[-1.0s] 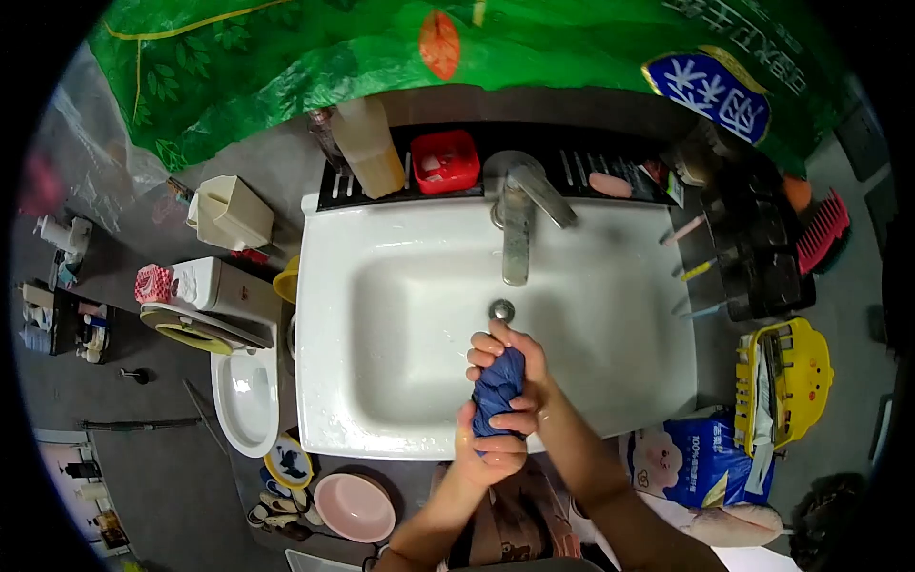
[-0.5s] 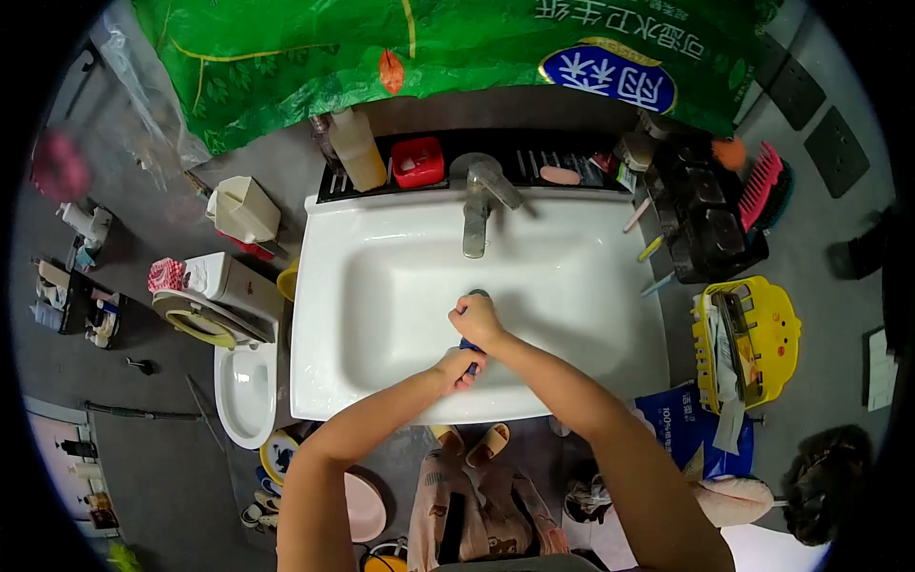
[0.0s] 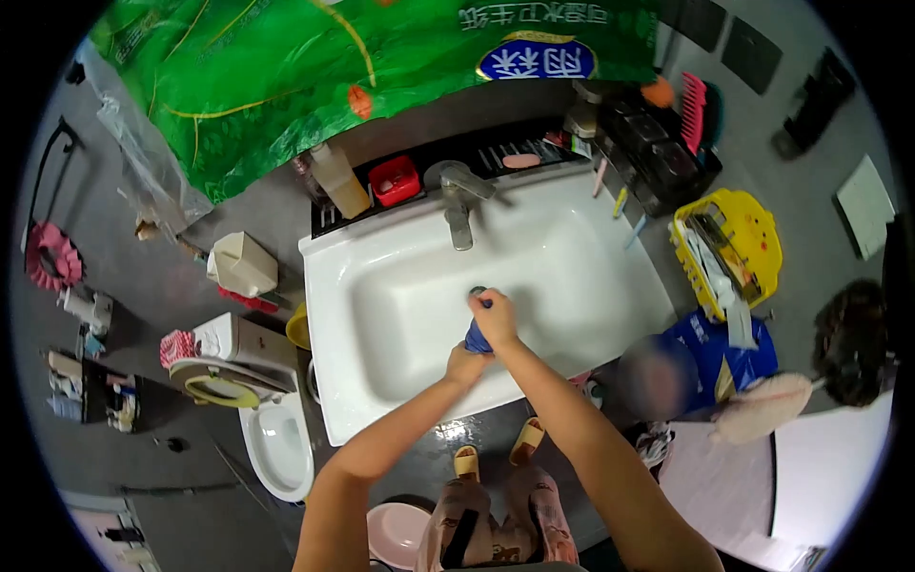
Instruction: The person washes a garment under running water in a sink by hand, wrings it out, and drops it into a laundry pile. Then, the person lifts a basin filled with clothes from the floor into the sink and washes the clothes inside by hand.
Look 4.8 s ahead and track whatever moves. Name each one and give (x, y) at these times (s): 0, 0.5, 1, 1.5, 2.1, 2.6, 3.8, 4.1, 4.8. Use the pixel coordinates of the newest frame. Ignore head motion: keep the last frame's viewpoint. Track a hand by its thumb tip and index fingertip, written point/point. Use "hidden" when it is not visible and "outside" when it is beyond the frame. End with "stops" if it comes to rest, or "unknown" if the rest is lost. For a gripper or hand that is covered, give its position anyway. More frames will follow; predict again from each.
blue garment: (478, 333) (593, 437) (636, 501) (675, 458) (667, 454) (664, 458) (660, 469) (660, 469) hidden
left hand: (492, 357)/(483, 354) (588, 462)/(582, 452) (625, 518)/(630, 493) (631, 480)/(633, 472) (620, 475)/(621, 471) (618, 477)/(619, 474) (621, 493)/(621, 491) (603, 489)/(602, 485) (396, 537)/(396, 533)
right hand: (472, 300)/(482, 302) (612, 436)/(599, 424) (634, 501)/(636, 501) (670, 462)/(679, 464) (650, 457)/(665, 453) (647, 458)/(661, 455) (623, 488)/(625, 485) (609, 487)/(609, 483) (414, 523)/(411, 520)

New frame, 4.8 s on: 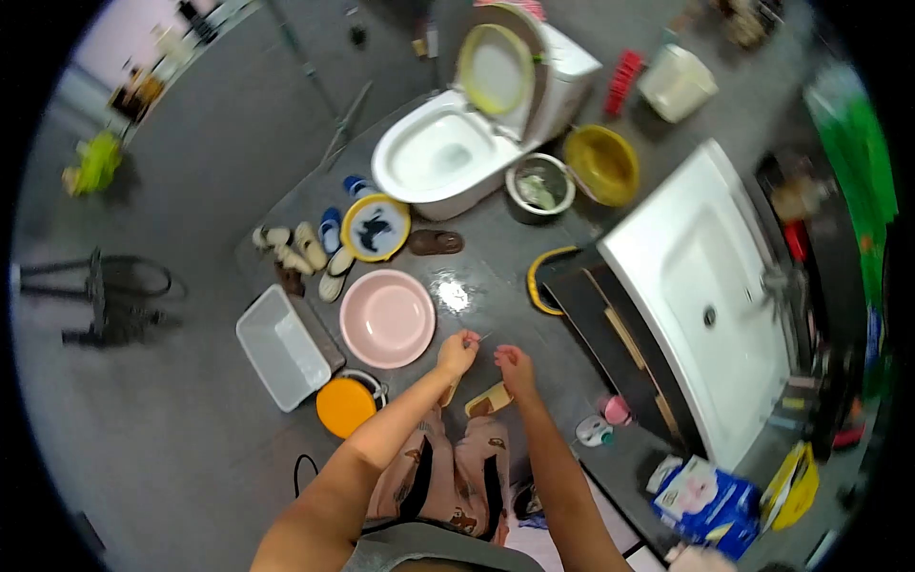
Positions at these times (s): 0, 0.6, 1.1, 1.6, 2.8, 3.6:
yellow basin with soaking clothes: (376, 227) (376, 227) (376, 227) (375, 228) (423, 243) (730, 319)
left hand: (475, 345)/(475, 341) (385, 360)/(385, 356) (349, 293)/(348, 290) (363, 253)/(361, 253) (363, 292)/(363, 275) (685, 307)/(682, 298)
right hand: (503, 355)/(500, 349) (420, 318)/(419, 318) (398, 260)/(397, 257) (404, 233)/(407, 231) (482, 295)/(485, 283) (730, 374)/(728, 370)

